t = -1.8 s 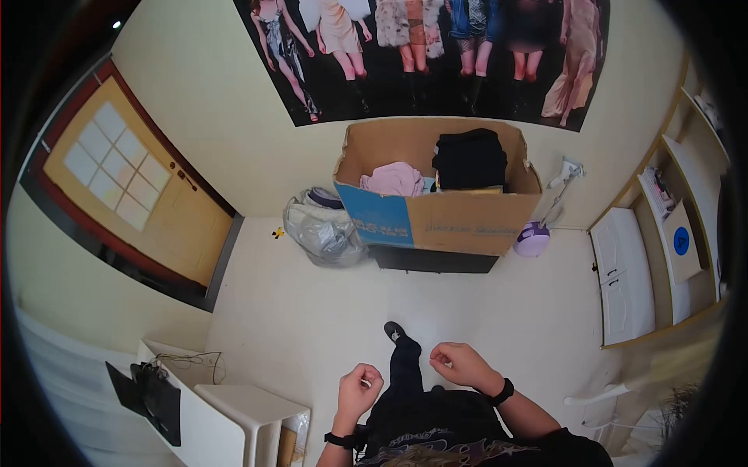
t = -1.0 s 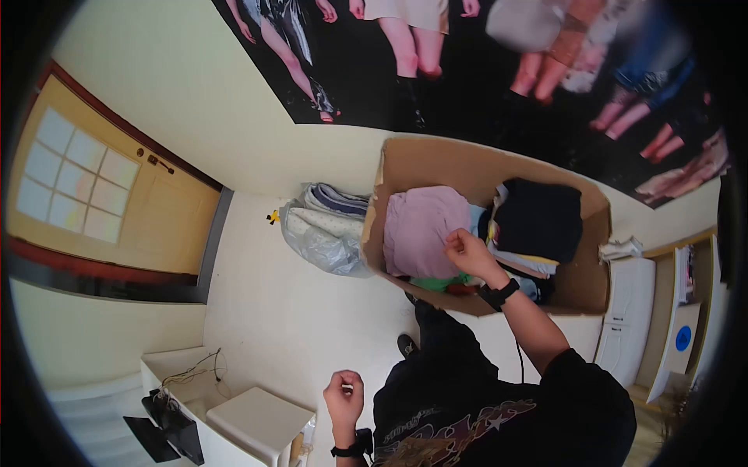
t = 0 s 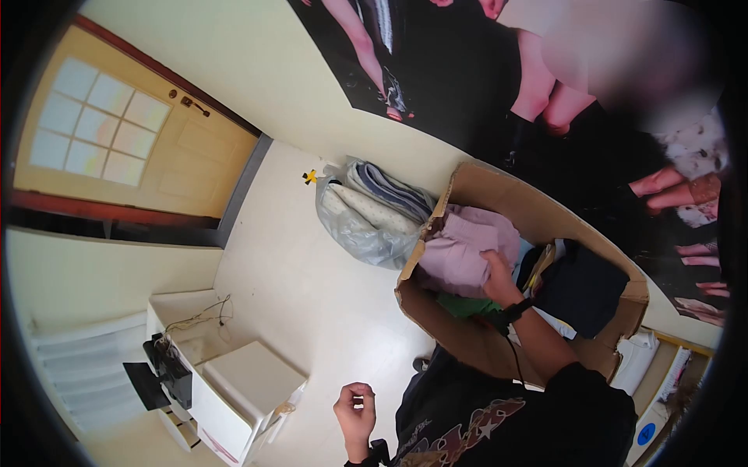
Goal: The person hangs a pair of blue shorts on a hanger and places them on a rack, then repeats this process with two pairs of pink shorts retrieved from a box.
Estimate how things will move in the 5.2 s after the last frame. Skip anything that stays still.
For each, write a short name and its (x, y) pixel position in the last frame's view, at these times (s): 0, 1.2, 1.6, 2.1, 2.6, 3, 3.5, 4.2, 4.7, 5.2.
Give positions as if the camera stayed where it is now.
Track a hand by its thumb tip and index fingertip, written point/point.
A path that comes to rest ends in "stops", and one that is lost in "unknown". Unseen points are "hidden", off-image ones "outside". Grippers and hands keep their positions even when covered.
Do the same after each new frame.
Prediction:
pink shorts: (465, 250) outside outside outside outside outside outside outside outside outside
left hand: (366, 388)/(365, 390) outside outside outside outside outside outside outside outside outside

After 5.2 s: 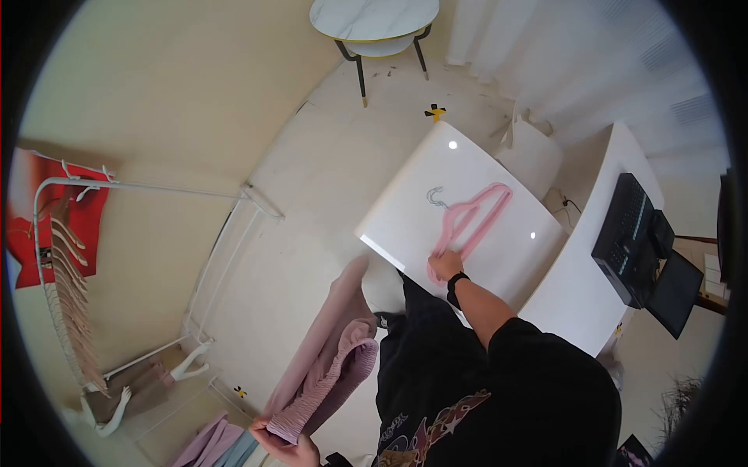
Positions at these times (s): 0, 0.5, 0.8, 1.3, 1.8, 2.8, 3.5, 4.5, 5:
pink shorts: (327, 362) (329, 361) (283, 391) (246, 443) (234, 455) (207, 436) (180, 453) (157, 439) (152, 448)
pink hanger: (471, 225) (498, 234) (521, 236) (232, 290) (237, 451) (198, 444) (175, 454) (146, 441) (135, 447)
left hand: (292, 429)/(267, 419) (275, 394)/(254, 386) (252, 397)/(233, 395) (233, 439)/(223, 438) (223, 449)/(217, 449) (217, 453)/(225, 458) (189, 462)/(188, 466) (172, 459)/(175, 456) (175, 456)/(175, 458)
right hand: (432, 260)/(435, 266) (477, 262)/(478, 268) (487, 290)/(478, 293) (306, 372)/(279, 378) (222, 427)/(224, 421) (194, 425)/(196, 420) (174, 441)/(175, 437) (139, 416)/(140, 414) (129, 425)/(131, 424)

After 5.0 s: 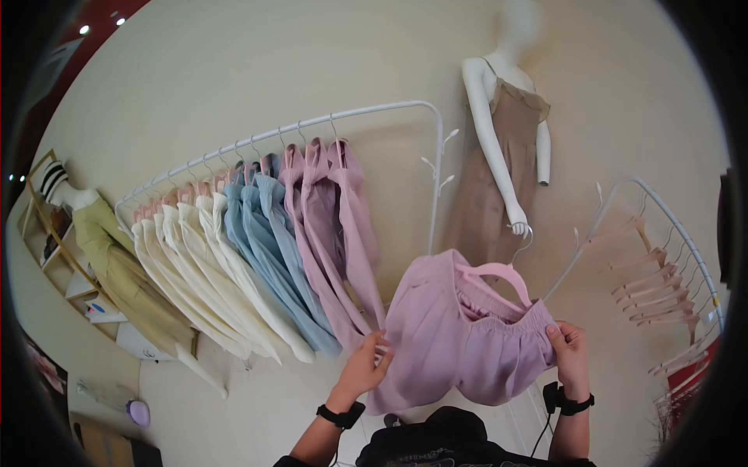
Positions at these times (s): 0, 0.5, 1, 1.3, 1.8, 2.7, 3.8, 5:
pink shorts: (456, 339) (409, 242) (378, 204) (384, 307) stops
pink hanger: (497, 277) (390, 157) (355, 129) (341, 140) hidden hidden hidden hidden
left hand: (391, 354)/(383, 332) (359, 333)/(354, 320) (325, 325)/(319, 318) (304, 354)/(303, 352) outside outside unknown
right hand: (547, 327)/(540, 331) (434, 211)/(431, 196) (373, 189)/(374, 170) (372, 187)/(375, 171) (242, 429)/(241, 430) outside unknown

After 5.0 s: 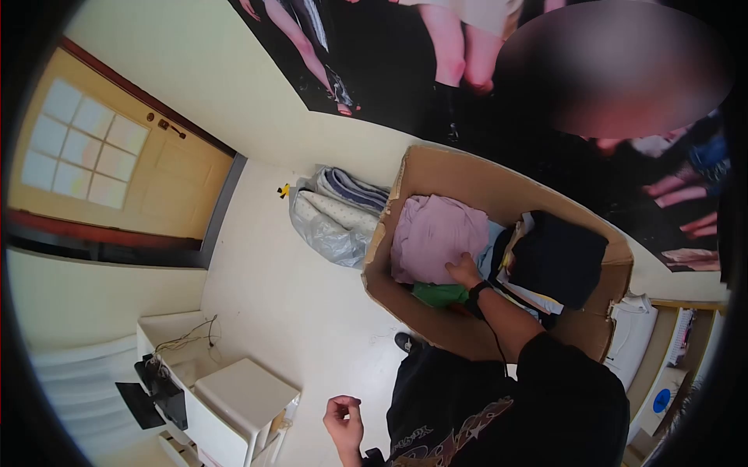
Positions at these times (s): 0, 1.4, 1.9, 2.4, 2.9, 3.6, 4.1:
pink shorts: (438, 239) (249, 450) outside outside outside outside outside
left hand: (351, 400)/(351, 401) outside/(262, 430) outside outside outside outside outside
right hand: (445, 262)/(459, 255) outside outside outside outside outside outside

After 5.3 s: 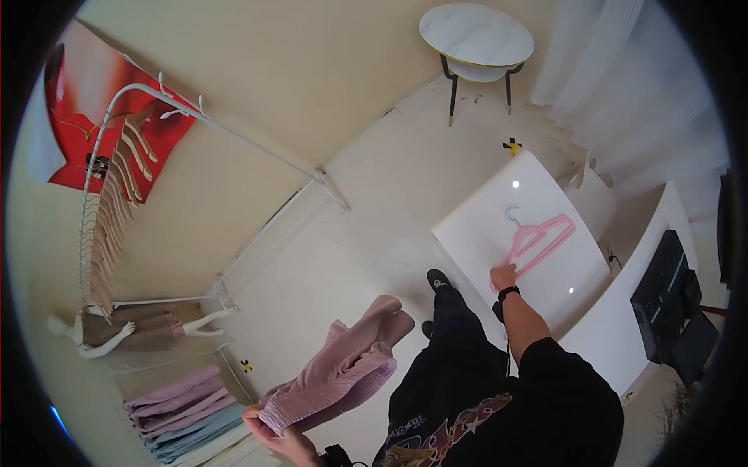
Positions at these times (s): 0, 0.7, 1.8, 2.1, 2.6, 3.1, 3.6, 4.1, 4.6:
pink shorts: (339, 371) (304, 316) (211, 373) (191, 376) (186, 343) (181, 331) (173, 359) (173, 394) (160, 398)
pink hanger: (535, 245) (530, 250) (239, 293) (218, 368) (181, 336) (179, 324) (165, 364) (162, 399) (142, 392)
left hand: (275, 409)/(266, 411) (253, 340)/(247, 343) (194, 375)/(191, 380) (181, 385)/(177, 390) (170, 353)/(173, 357) (169, 349)/(171, 350) (166, 383)/(168, 384) (172, 409)/(175, 411) (161, 413)/(161, 414)
right hand: (495, 268)/(508, 269) (535, 257)/(538, 263) (205, 286)/(216, 318) (211, 346)/(213, 345) (168, 294)/(187, 305) (172, 294)/(186, 295) (165, 353)/(164, 342) (164, 391)/(160, 380) (145, 385)/(144, 377)

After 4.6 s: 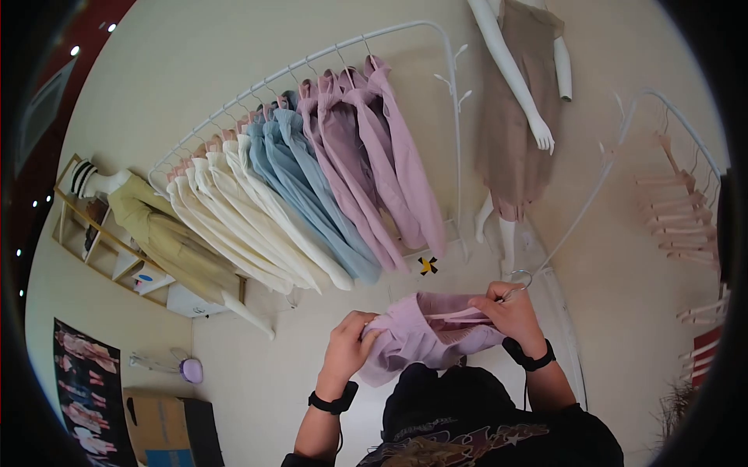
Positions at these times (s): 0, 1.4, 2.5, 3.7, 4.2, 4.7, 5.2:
pink shorts: (427, 334) (458, 144) (461, 116) (411, 93) hidden hidden hidden
pink hanger: (458, 315) (463, 130) (455, 102) hidden hidden hidden hidden
left hand: (382, 329)/(378, 319) (424, 134)/(430, 117) (422, 108)/(418, 89) (440, 184)/(442, 181) (456, 419)/(459, 421) outside outside
right hand: (471, 301)/(494, 311) (474, 129)/(491, 132) (494, 127)/(490, 125) (494, 232)/(498, 232) outside outside outside

